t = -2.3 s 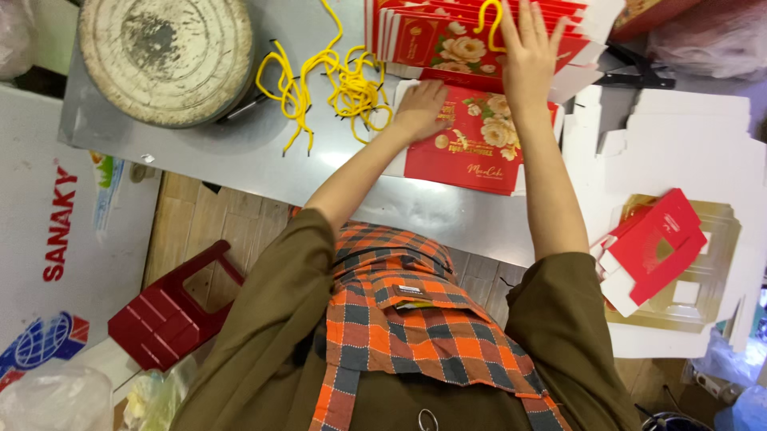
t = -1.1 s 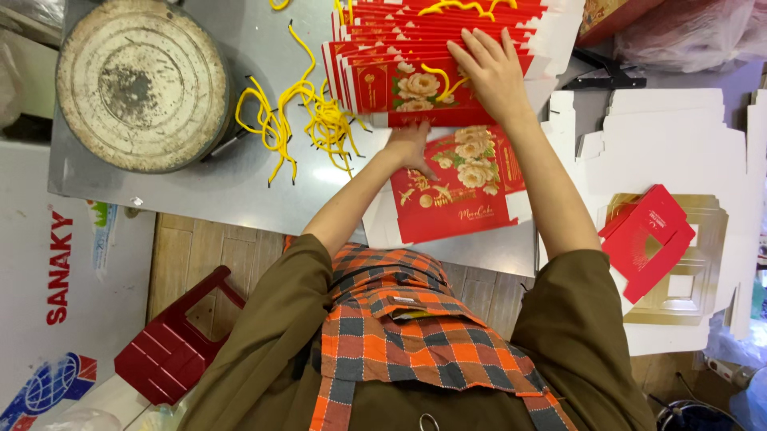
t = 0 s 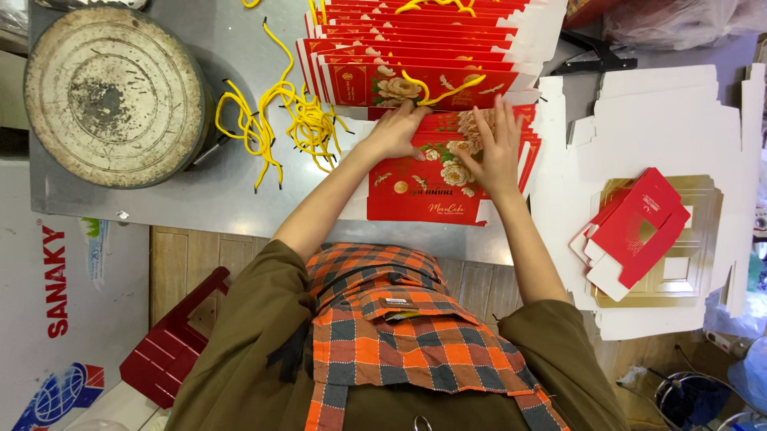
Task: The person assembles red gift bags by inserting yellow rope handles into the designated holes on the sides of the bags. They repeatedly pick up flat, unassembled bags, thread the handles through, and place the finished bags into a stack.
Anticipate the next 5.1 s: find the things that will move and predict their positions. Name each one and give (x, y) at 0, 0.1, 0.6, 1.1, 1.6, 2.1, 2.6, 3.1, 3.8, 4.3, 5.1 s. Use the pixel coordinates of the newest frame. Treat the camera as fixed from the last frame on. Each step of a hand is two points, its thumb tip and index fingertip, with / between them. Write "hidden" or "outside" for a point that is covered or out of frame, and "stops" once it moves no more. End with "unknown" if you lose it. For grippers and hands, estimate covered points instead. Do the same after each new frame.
red floral gift bag: (429, 182) (428, 183) (428, 194) (437, 196) (432, 191) (431, 193) (431, 164) (368, 151) (356, 99) (263, 88) (186, 53)
stack of red bags with yellow handles: (425, 50) (425, 50) (425, 50) (430, 55) (430, 54) (426, 51) (383, 64) (291, 83) stops
stack of flat red bags without handles: (446, 153) (446, 153) (448, 154) (451, 160) (378, 220) stops
left hand: (420, 163)/(427, 110) (421, 162)/(429, 105) (417, 131)/(410, 112) (423, 136)/(423, 128) (405, 62)/(431, 29) (388, 51)/(435, 19) (398, 94)/(405, 58) (274, 161)/(291, 146) (259, 166)/(230, 166) (214, 150)/(214, 136) (155, 113)/(172, 101)
right hand: (456, 152)/(475, 108) (450, 165)/(476, 121) (444, 193)/(481, 163) (443, 192)/(460, 168) (443, 189)/(460, 164) (434, 245)/(424, 206) (437, 186)/(430, 176) (380, 198)/(376, 200) (403, 124)/(406, 106) (333, 115)/(339, 92) (299, 141)/(301, 135)

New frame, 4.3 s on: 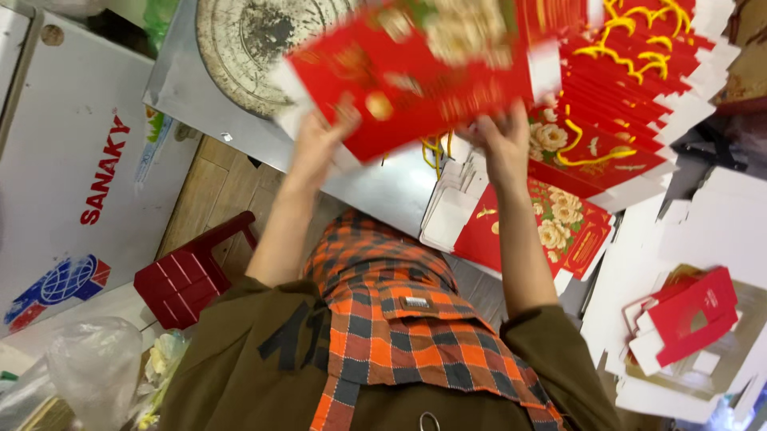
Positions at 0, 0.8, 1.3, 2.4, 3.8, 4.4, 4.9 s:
red floral gift bag: (419, 66) (376, 7) (453, 36) (466, 69) (365, 69) (367, 53) (359, 56)
yellow rope handle: hidden (429, 133) (452, 111) (455, 142) (383, 128) (386, 121) (377, 117)
left hand: (355, 114)/(354, 98) (327, 61)/(343, 53) (340, 105)/(384, 96) (402, 140)/(408, 141) (306, 81)/(293, 37) (305, 62)/(300, 35) (297, 57)/(293, 32)
right hand: (482, 118)/(495, 96) (443, 134)/(448, 129) (420, 108)/(431, 119) (440, 136)/(449, 139) (466, 161)/(447, 135) (455, 151)/(441, 132) (446, 150)/(433, 134)

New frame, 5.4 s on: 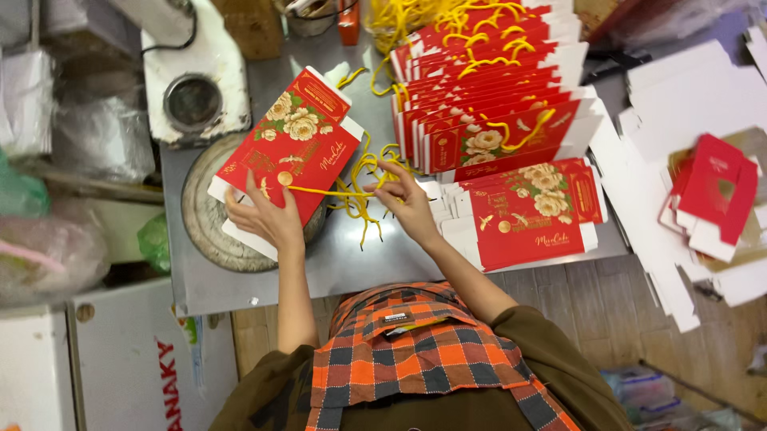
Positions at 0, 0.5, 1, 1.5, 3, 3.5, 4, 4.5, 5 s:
red floral gift bag: (291, 150) (302, 138) (334, 108) (366, 108) (319, 145) (263, 150) (222, 124) (265, 113) (294, 117)
yellow rope handle: (336, 193) (341, 179) (345, 154) (363, 158) (346, 164) (257, 170) (239, 145) (237, 130) (258, 136)
left hand: (285, 185)/(251, 171) (313, 164)/(282, 148) (337, 143)/(300, 135) (356, 134)/(331, 115) (287, 174)/(272, 149) (316, 163)/(297, 143) (296, 132)/(285, 119) (277, 116)/(271, 112) (297, 123)/(290, 120)
right hand: (378, 191)/(379, 165) (349, 209)/(341, 196) (343, 187)/(338, 175) (371, 162)/(373, 139) (370, 137)/(381, 138) (326, 134)/(332, 142) (290, 137)/(292, 105) (341, 105)/(346, 92) (363, 110)/(369, 104)

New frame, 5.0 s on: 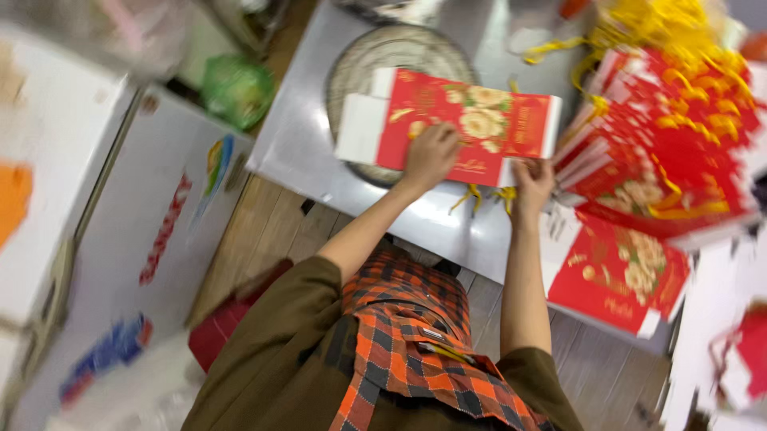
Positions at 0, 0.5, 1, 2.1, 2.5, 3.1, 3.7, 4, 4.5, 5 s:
red floral gift bag: (453, 128) (447, 131) (445, 132) (439, 136) (439, 139) (444, 136) (452, 145) (479, 141) (497, 133) (477, 139)
yellow rope handle: (415, 132) hidden hidden (412, 151) hidden hidden (435, 191) (433, 146) (458, 191) (436, 147)
left hand: (460, 146)/(457, 140) (458, 144)/(456, 140) (453, 146)/(451, 143) (463, 159)/(464, 150) (462, 158)/(458, 153) (462, 155)/(457, 154) (466, 164)/(464, 159) (483, 170)/(486, 166) (501, 165)/(500, 156) (488, 178)/(492, 169)
right hand: (517, 161)/(525, 160) (498, 158)/(501, 147) (498, 156)/(496, 146) (498, 151)/(510, 149) (498, 161)/(494, 152) (498, 174)/(490, 160) (493, 180)/(484, 168) (511, 190)/(508, 172) (518, 205)/(514, 180) (513, 181)/(504, 162)

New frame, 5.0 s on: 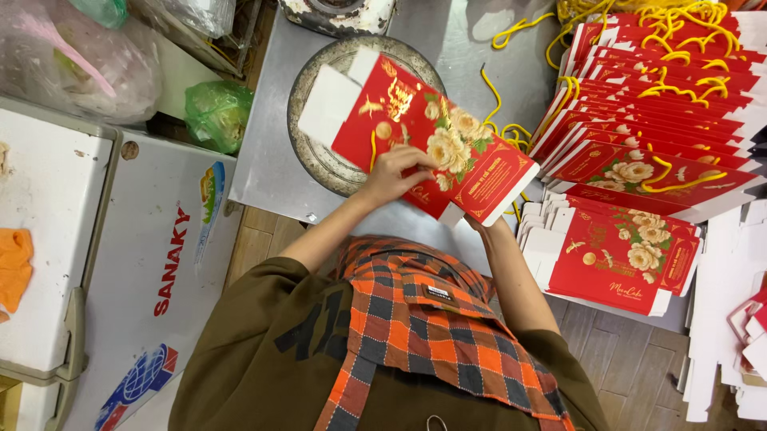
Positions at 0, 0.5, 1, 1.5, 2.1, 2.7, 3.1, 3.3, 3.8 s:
red floral gift bag: (419, 138) (406, 148) (411, 144) (423, 147) (436, 115) (445, 99) (467, 146) (445, 173) (484, 150)
yellow rope handle: (374, 153) (386, 196) (393, 193) (405, 192) (433, 160) (470, 138) (454, 119) (447, 135) hidden
left hand: (432, 175)/(433, 164) (424, 171)/(419, 160) (426, 178)/(418, 161) (436, 157)/(427, 162) (438, 109)/(445, 126) (463, 149)/(464, 126) (451, 141)/(437, 130) (450, 155)/(434, 141) (398, 101)/(384, 93)
right hand: (468, 173)/(460, 154) (447, 184)/(463, 157) (446, 185)/(455, 159) (456, 182)/(469, 157) (529, 155)/(533, 145) (501, 141)/(497, 138) (532, 150)/(582, 122) (507, 166)/(511, 154) (569, 179)/(561, 163)

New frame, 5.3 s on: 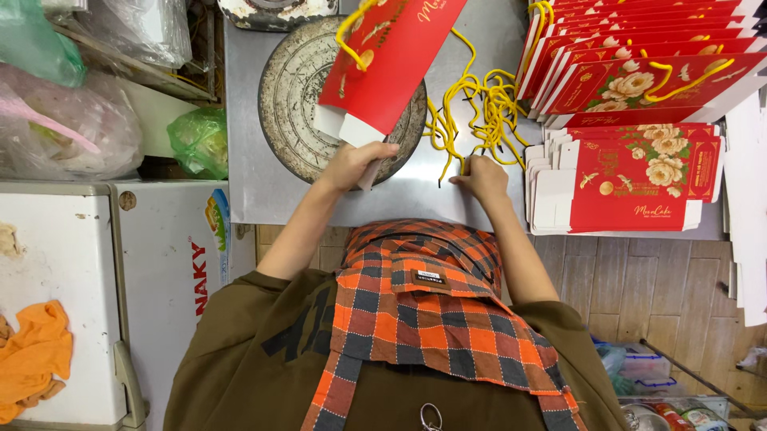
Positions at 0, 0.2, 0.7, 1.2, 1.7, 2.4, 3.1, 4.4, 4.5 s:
red floral gift bag: (383, 60) (414, 65) (444, 71) (426, 79) (431, 101) (428, 96) (435, 96) (390, 148) (387, 145)
yellow rope handle: (345, 34) (393, 41) (428, 42) (398, 48) (416, 73) (413, 65) (427, 77) hidden hidden
yellow rope handle: (465, 162) (471, 155) (458, 124) (480, 118) (479, 129) (474, 130) (460, 111) (417, 126) (413, 144)
left hand: (387, 147)/(388, 150) (392, 143)/(400, 122) (408, 136)/(417, 115) (422, 176)/(423, 149) (433, 149)/(433, 141) (428, 149)/(427, 138) (370, 160)/(431, 106) (427, 116)/(429, 105) (428, 123)/(428, 116)
right hand: (453, 181)/(471, 174) (468, 165)/(476, 160) (455, 104)/(462, 98) (460, 112)/(468, 109) (450, 130)/(464, 122) (454, 124)/(468, 118) (466, 106)/(479, 106) (479, 130)/(481, 131) (476, 145)/(479, 141)

